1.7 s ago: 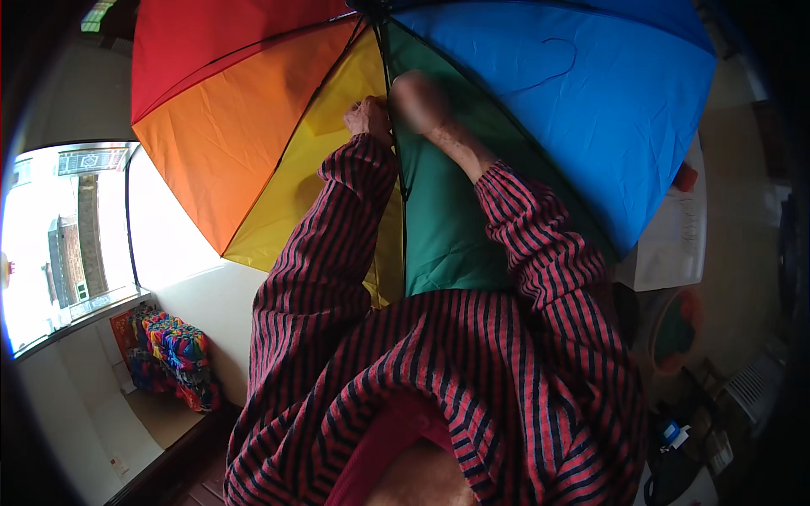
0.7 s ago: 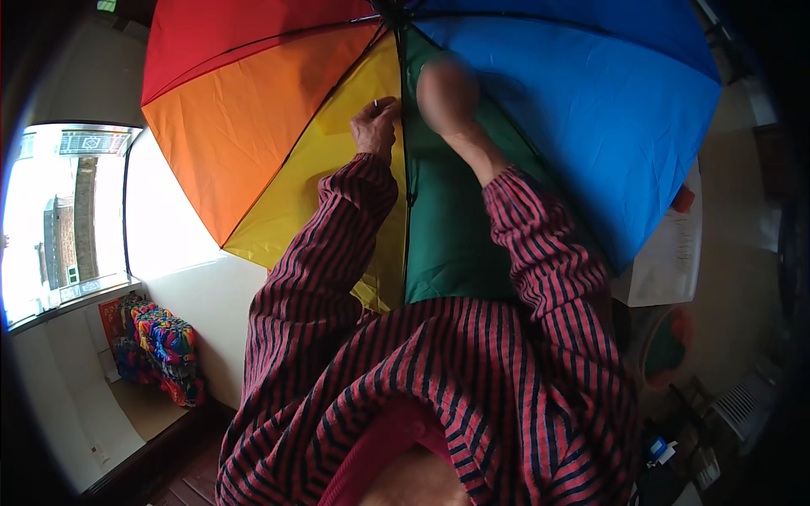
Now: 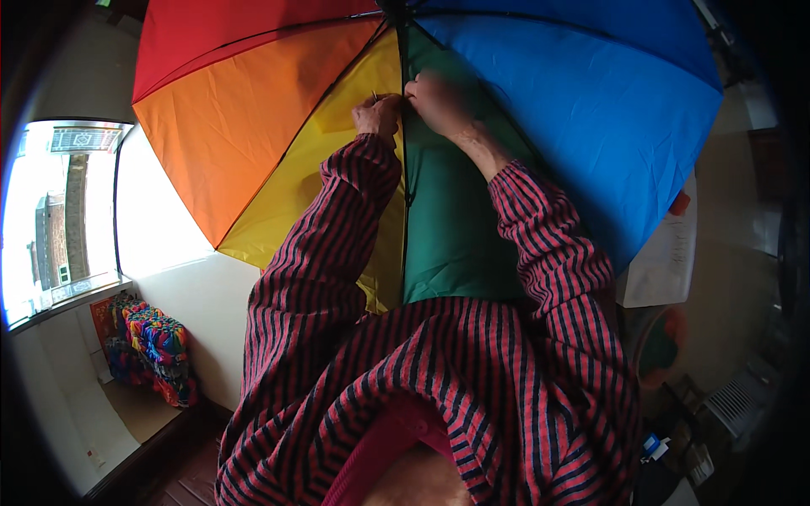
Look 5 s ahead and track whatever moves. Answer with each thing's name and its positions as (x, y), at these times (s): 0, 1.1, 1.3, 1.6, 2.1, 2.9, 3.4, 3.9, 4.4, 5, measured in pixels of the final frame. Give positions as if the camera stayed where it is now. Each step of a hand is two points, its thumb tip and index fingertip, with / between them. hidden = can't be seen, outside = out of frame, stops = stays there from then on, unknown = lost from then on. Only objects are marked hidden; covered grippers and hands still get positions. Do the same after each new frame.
sewing needle with dark thread: (405, 94) (415, 89) (461, 55) (594, 57) (412, 90) (402, 85) (394, 81) (432, 25) outside (410, 68)
left hand: (397, 96)/(399, 101) (410, 94)/(410, 96) (393, 106)/(385, 103) (406, 100)/(396, 92) (407, 99)/(402, 93) (403, 97)/(396, 81) (376, 80)/(383, 83) (395, 88)/(396, 93) (399, 102)/(399, 91) (392, 72)/(397, 74)
right hand: (414, 96)/(414, 96) (421, 87)/(422, 90) (482, 47)/(472, 53) (623, 63)/(613, 66) (418, 89)/(419, 87) unknown

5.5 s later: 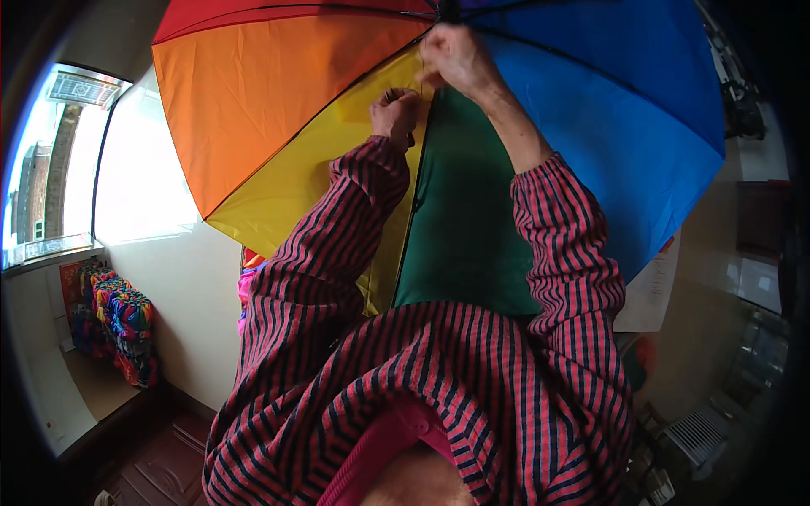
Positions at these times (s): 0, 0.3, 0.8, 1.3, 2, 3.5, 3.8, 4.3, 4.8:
rainbow umbrella: (443, 99) (442, 101) (451, 96) (444, 95) (435, 105) (419, 140) (423, 145) (421, 140) (422, 133)
sewing needle with dark thread: (421, 48) outside (174, 116) (172, 188) (471, 185) (423, 173) (435, 139) (409, 174) (413, 167)
left hand: (414, 93)/(415, 96) (420, 102)/(418, 103) (433, 101)/(424, 104) (428, 98)/(421, 101) (407, 173)/(398, 163) (406, 178)/(400, 172) (410, 185)/(408, 184) (401, 181)/(401, 178) (393, 176)/(396, 178)
right hand: (418, 57)/(416, 54) outside (177, 141)/(186, 132) (175, 235)/(179, 225) (482, 191)/(484, 188) (430, 179)/(436, 180) (438, 151)/(439, 150) (419, 178)/(421, 181) (419, 177)/(424, 175)

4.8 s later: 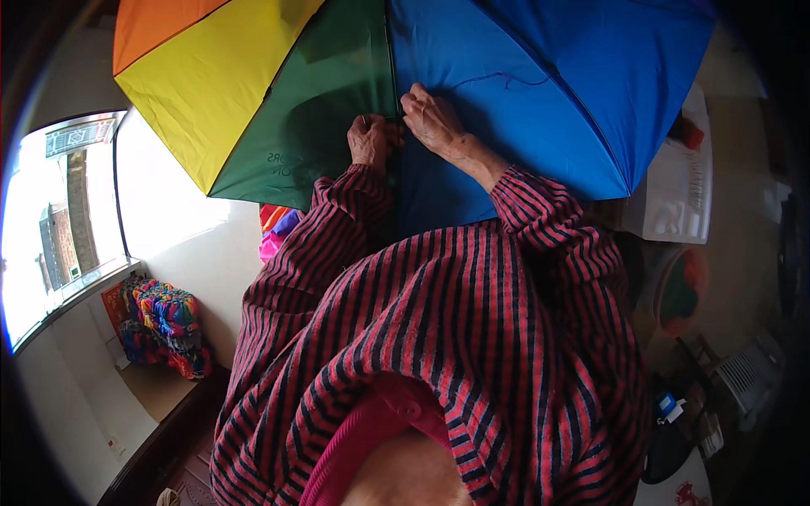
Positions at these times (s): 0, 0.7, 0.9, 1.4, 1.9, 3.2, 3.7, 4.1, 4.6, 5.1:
sewing needle with dark thread: (401, 104) (530, 24) (424, 51) (418, 108) (424, 104) (436, 64) (495, 28) (414, 95) (405, 107) (408, 109)
left hand: (383, 116)/(388, 118) (401, 121)/(400, 118) (402, 123)/(401, 120) (402, 120)/(401, 116) (402, 119)/(401, 116) (404, 121)/(403, 116) (403, 122)/(401, 116) (404, 122)/(405, 119) (398, 115)/(401, 112) (387, 112)/(391, 116)
right hand: (411, 112)/(415, 109) (555, 22)/(546, 19) (424, 55)/(428, 59) (426, 110)/(433, 110) (434, 113)/(437, 114) (436, 65)/(433, 69) (493, 38)/(495, 28) (418, 100)/(424, 101) (415, 110)/(422, 110) (415, 107)/(417, 105)

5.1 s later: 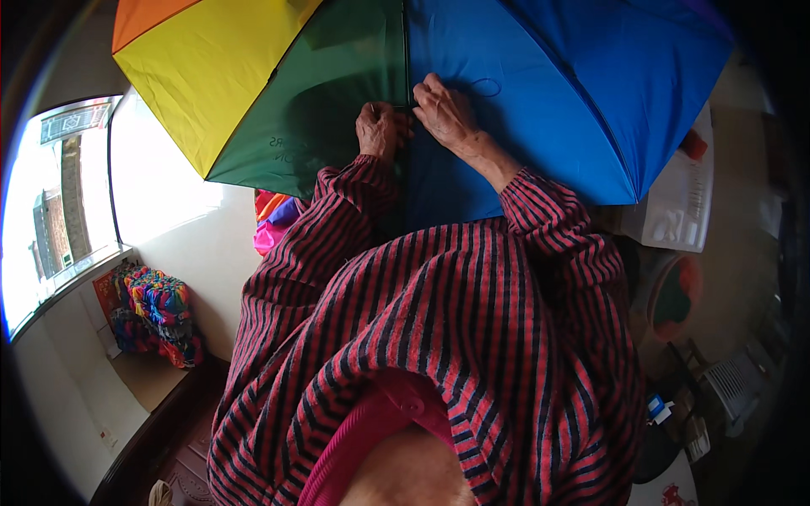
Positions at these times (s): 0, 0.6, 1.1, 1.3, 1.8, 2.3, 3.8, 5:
rainbow umbrella: (415, 68) (415, 67) (418, 66) (418, 66) (420, 65) (419, 64) (428, 51) (420, 50)
sewing needle with dark thread: (413, 101) (437, 97) (430, 78) (414, 103) (415, 94) (415, 98) (395, 99) (399, 91)
small dark thread snips: hidden hidden (391, 105) (389, 106) (389, 105) (390, 103) (384, 110) (367, 107)
left hand: (390, 104)/(394, 108) (402, 109)/(403, 110) (413, 113)/(410, 107) (412, 111)/(409, 107) (411, 109)/(407, 105) (411, 110)/(408, 106) (396, 114)/(391, 111) (383, 98)/(388, 102)
right hand: (419, 100)/(423, 97) (446, 94)/(444, 92) (439, 83)/(439, 86) (425, 103)/(425, 104) (421, 99)/(420, 95) (427, 102)/(429, 106) (400, 96)/(403, 95) (411, 88)/(407, 87)

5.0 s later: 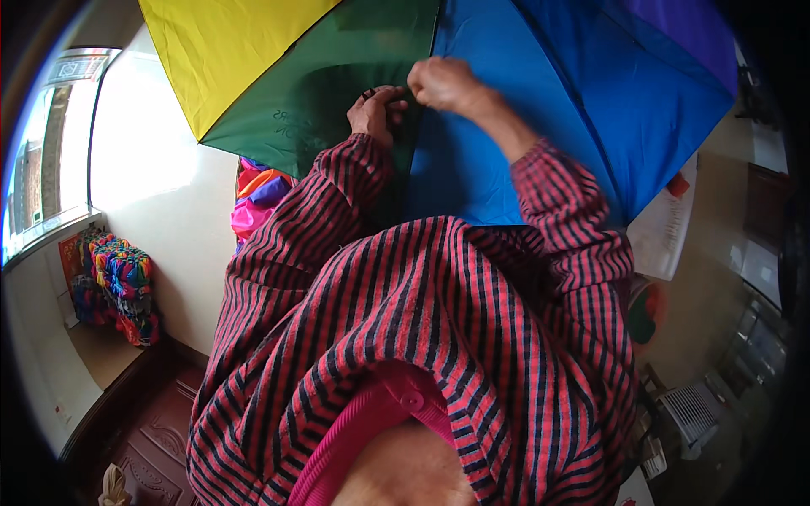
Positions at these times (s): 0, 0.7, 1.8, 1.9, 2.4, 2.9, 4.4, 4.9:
rainbow umbrella: (437, 51) (437, 72) (442, 61) (442, 59) (432, 73) (428, 78) (435, 69) (437, 61)
sewing needle with dark thread: (409, 86) (435, 37) (408, 84) (412, 88) (434, 79) outside outside (412, 102)
small dark thread snips: (372, 96) hidden hidden hidden (379, 107) hidden (390, 96) (378, 105)
left hand: (390, 91)/(395, 95) (402, 100)/(401, 106) (402, 103)/(402, 107) (403, 101)/(403, 105) (397, 102)/(397, 107) (399, 105)/(398, 106) (413, 100)/(410, 94) (396, 93)/(398, 96)
right hand: (422, 85)/(418, 84) (438, 27)/(439, 33) (416, 96)/(422, 102) (417, 101)/(423, 107) (440, 68)/(440, 76) outside outside (417, 103)/(418, 106)

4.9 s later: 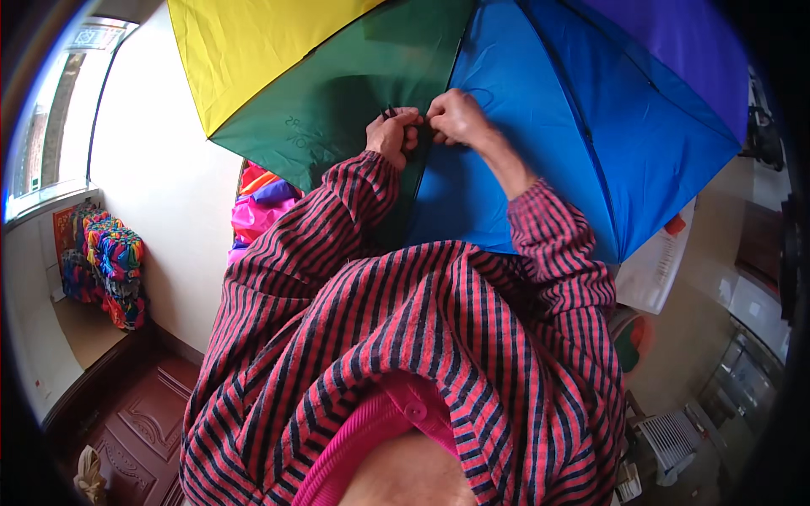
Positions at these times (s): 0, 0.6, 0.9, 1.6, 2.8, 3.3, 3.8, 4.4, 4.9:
rainbow umbrella: (456, 81) (451, 88) (453, 82) (452, 86) (456, 27) (461, 20) (456, 17) (449, 22) (467, 19)
sewing needle with dark thread: (427, 119) (398, 7) (237, 34) (191, 188) (478, 9) (449, 28) (441, 21) (454, 20) (455, 17)
small dark thread snips: (392, 118) (422, 116) hidden hidden (403, 21) (402, 21) (409, 19) (393, 19) (415, 12)
left hand: (412, 108)/(413, 111) (428, 118)/(422, 113) (435, 122)/(429, 121) (428, 127)/(422, 129) (425, 27)/(429, 24) (426, 22)/(428, 27) (431, 19)/(432, 29) (418, 28)/(416, 33) (439, 18)/(437, 22)
right hand: (431, 120)/(431, 123) outside (258, 52)/(261, 41) (211, 214)/(210, 199) (478, 17)/(479, 17) (458, 36)/(460, 36) (453, 24)/(453, 27) (460, 25)/(461, 26) (461, 22)/(459, 23)

